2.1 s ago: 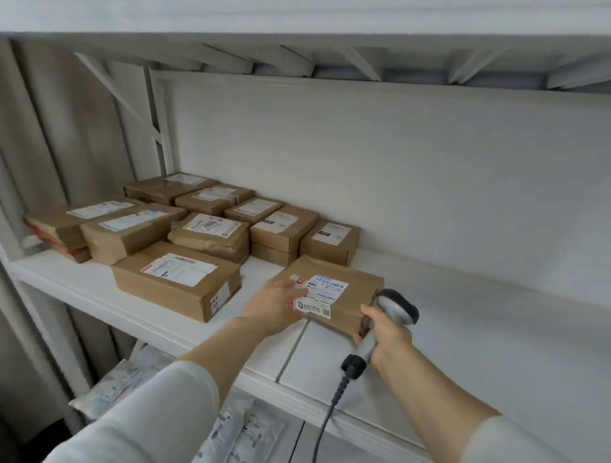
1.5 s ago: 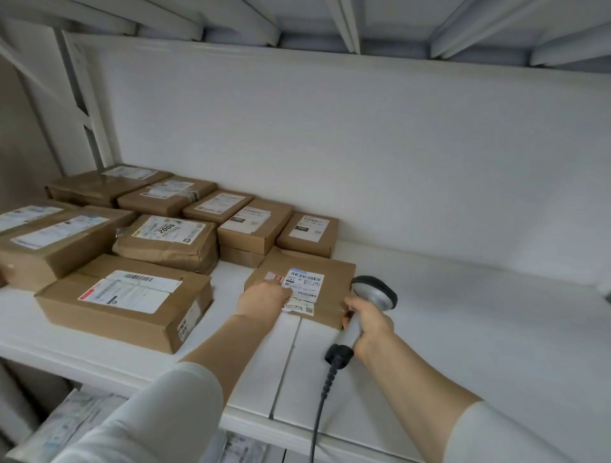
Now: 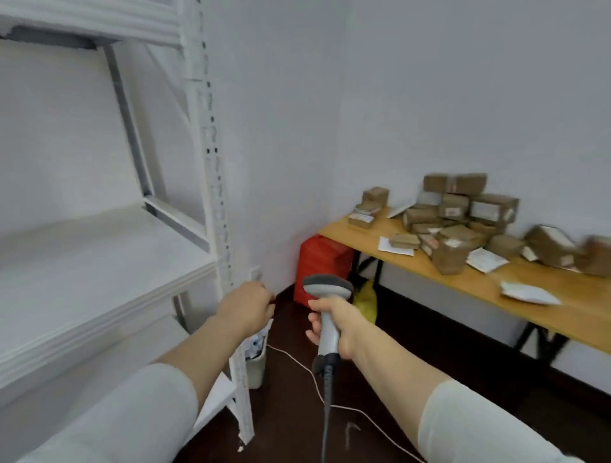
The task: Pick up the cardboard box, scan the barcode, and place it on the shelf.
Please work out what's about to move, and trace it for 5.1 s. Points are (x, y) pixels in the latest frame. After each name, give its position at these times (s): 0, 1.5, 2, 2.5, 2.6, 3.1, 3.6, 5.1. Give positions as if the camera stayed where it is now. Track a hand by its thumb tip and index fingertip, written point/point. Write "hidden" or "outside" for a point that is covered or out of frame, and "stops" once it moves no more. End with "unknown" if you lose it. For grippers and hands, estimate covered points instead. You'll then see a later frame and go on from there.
gray corded barcode scanner: (328, 305) (533, 250) (539, 210) (512, 187) (510, 189) (509, 195) (510, 194) (591, 209)
long taped cardboard box: (454, 183) (454, 183) (454, 183) (454, 182) (451, 183) (446, 185) (443, 187) (544, 204)
left hand: (273, 299)/(273, 295) (478, 237)/(474, 235) (485, 212)/(480, 209) (474, 184)/(472, 172) (470, 184)/(471, 170) (467, 185)/(479, 166) (467, 183)/(484, 169) (534, 205)/(568, 191)
right hand: (308, 309)/(310, 311) (517, 251)/(519, 250) (525, 208)/(527, 209) (501, 188)/(503, 188) (499, 189)/(499, 190) (498, 193)/(498, 196) (498, 195)/(499, 195) (583, 199)/(570, 207)

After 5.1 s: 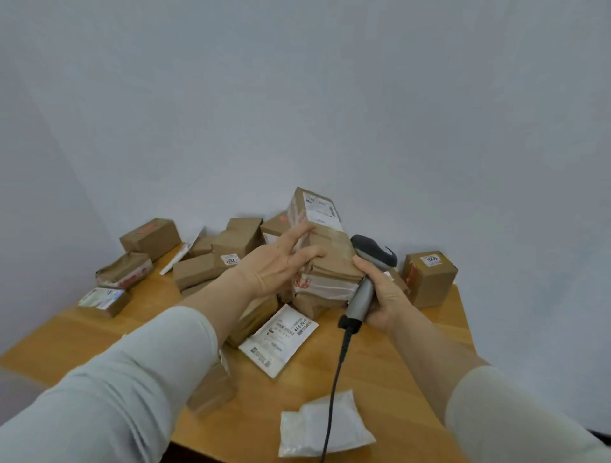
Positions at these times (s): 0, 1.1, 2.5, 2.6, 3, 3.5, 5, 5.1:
gray corded barcode scanner: (368, 271) (367, 265) (341, 249) (342, 249) (336, 247) (334, 246) hidden hidden
long taped cardboard box: (322, 246) (299, 236) (274, 254) (273, 253) (266, 250) (264, 250) hidden hidden
left hand: (288, 272)/(323, 244) (302, 247)/(292, 228) (288, 270)/(264, 248) (286, 269)/(262, 247) (277, 264)/(257, 243) (276, 264)/(250, 242) unknown
right hand: (348, 259)/(344, 264) (343, 264)/(350, 263) (317, 270)/(323, 266) (317, 269)/(324, 265) (312, 268)/(320, 266) (310, 268)/(319, 265) unknown

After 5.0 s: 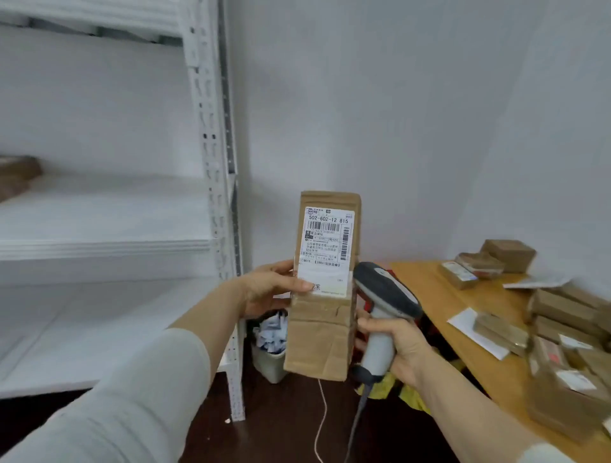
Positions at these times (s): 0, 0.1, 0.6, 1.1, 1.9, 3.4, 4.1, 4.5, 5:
gray corded barcode scanner: (385, 313) (309, 303) (4, 285) outside (40, 181) (89, 188) (140, 213) (260, 322) outside
long taped cardboard box: (324, 285) (207, 285) outside outside outside (27, 145) (8, 141) hidden hidden
left hand: (313, 299)/(320, 273) (233, 298)/(243, 269) outside outside outside/(1, 182) (74, 167)/(75, 167) (145, 202)/(149, 208) (268, 286)/(269, 292) (447, 383)/(448, 390)
right hand: (356, 328)/(352, 305) (276, 322)/(276, 306) outside outside (13, 179)/(26, 187) (76, 185)/(80, 192) (131, 207)/(130, 214) (247, 309)/(246, 313) (456, 462)/outside

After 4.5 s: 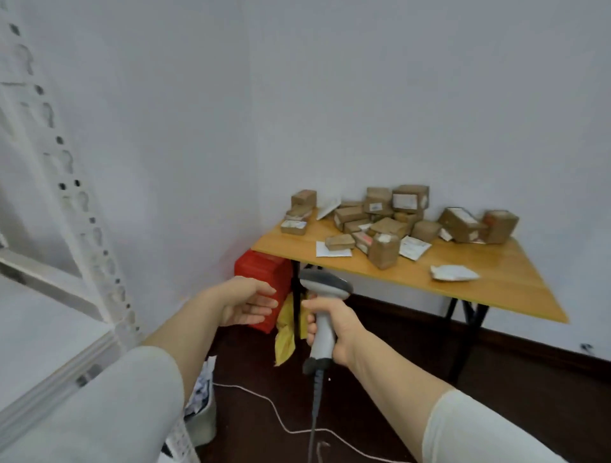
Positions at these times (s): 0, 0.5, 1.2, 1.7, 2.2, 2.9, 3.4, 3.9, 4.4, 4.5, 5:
gray corded barcode scanner: (325, 303) (450, 280) (461, 204) (449, 186) (436, 182) (468, 206) (475, 234) (471, 239) (487, 237) (490, 239) (507, 247)
chunky cardboard box with red sticker: (411, 198) (411, 198) (411, 198) (411, 198) (411, 196) (443, 207) (442, 232) (441, 236) (448, 238) (447, 239) (464, 249)
left hand: (273, 294)/(275, 297) (390, 261)/(389, 266) (405, 211)/(404, 215) (409, 193)/(405, 202) (406, 190)/(406, 202) (440, 201)/(431, 199) (460, 234)/(431, 221) (460, 238)/(422, 227) (467, 246)/(434, 227) (466, 247)/(432, 228) (445, 236)/(452, 226)
right hand: (299, 310)/(307, 310) (425, 282)/(429, 277) (441, 208)/(444, 207) (438, 189)/(439, 187) (427, 187)/(426, 181) (457, 209)/(453, 204) (462, 238)/(460, 234) (459, 240)/(455, 240) (474, 237)/(471, 236) (476, 240)/(474, 238) (494, 246)/(495, 246)

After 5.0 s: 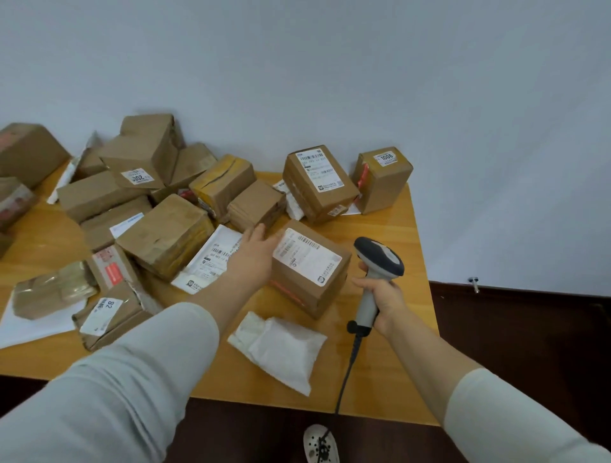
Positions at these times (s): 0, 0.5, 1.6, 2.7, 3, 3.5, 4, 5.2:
gray corded barcode scanner: (375, 275) (350, 264) (324, 255) (289, 251) (289, 252) (286, 255) (274, 249) hidden
chunky cardboard box with red sticker: (307, 266) (299, 267) (253, 224) (210, 220) (211, 222) (199, 225) (183, 231) hidden
left hand: (259, 261)/(280, 226) (281, 261)/(276, 270) (262, 248)/(206, 218) (224, 249)/(181, 226) (223, 250)/(177, 229) (211, 252)/(165, 235) (197, 258)/(153, 243) unknown
right hand: (349, 280)/(355, 268) (328, 272)/(341, 266) (294, 263)/(306, 258) (261, 276)/(271, 275) (260, 277)/(269, 276) (259, 281)/(268, 282) (239, 278)/(247, 262) unknown

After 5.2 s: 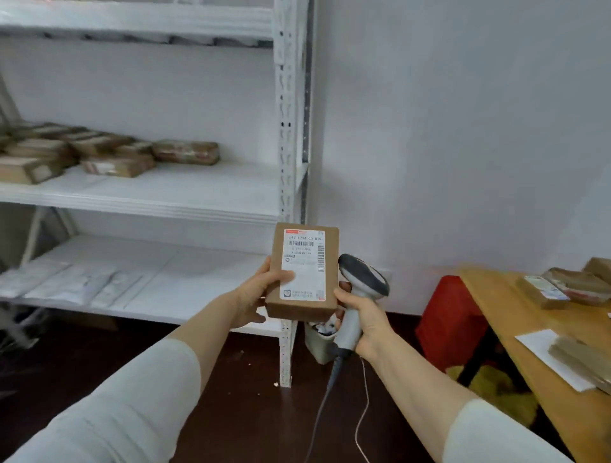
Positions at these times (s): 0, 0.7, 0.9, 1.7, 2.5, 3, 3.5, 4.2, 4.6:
gray corded barcode scanner: (358, 294) (181, 207) (174, 184) (178, 160) (178, 156) (204, 159) (211, 160) (171, 167) (125, 165)
flat cardboard box with red and white tape: (117, 165) (117, 165) (117, 165) (117, 165) (117, 159) (143, 158) (142, 150) stops
chunky cardboard box with red sticker: (304, 272) (128, 195) (130, 173) (154, 159) (153, 156) (182, 160) (194, 163) (146, 171) (96, 167)
left hand: (296, 276)/(290, 268) (115, 192)/(117, 198) (121, 169)/(121, 177) (145, 148)/(145, 157) (138, 179)/(138, 162) (159, 179)/(167, 164) (179, 156)/(180, 169) (123, 161)/(130, 182) (68, 156)/(78, 177)
right hand: (328, 295)/(334, 289) (157, 205)/(160, 206) (154, 180)/(157, 184) (164, 154)/(168, 159) (162, 152)/(171, 158) (190, 155)/(198, 160) (197, 155)/(204, 161) (155, 162)/(160, 168) (107, 159)/(116, 166)

